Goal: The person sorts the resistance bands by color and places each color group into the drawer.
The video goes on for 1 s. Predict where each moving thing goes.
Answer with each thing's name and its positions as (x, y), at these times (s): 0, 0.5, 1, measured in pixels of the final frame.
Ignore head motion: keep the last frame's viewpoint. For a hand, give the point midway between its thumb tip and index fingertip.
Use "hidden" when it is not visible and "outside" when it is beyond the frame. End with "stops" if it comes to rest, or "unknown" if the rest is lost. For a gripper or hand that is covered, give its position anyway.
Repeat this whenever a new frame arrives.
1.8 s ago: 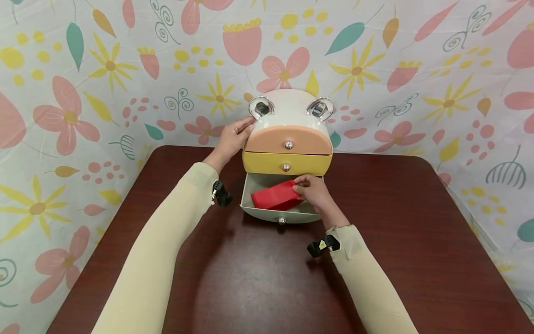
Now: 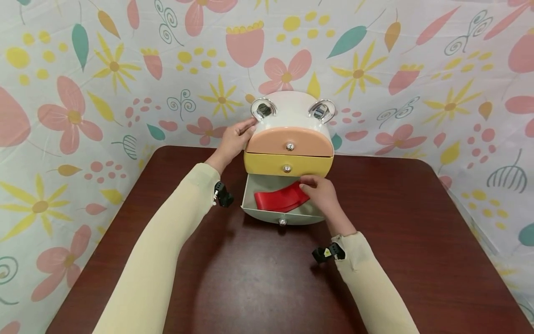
right hand: (310, 181) (316, 186) (302, 218)

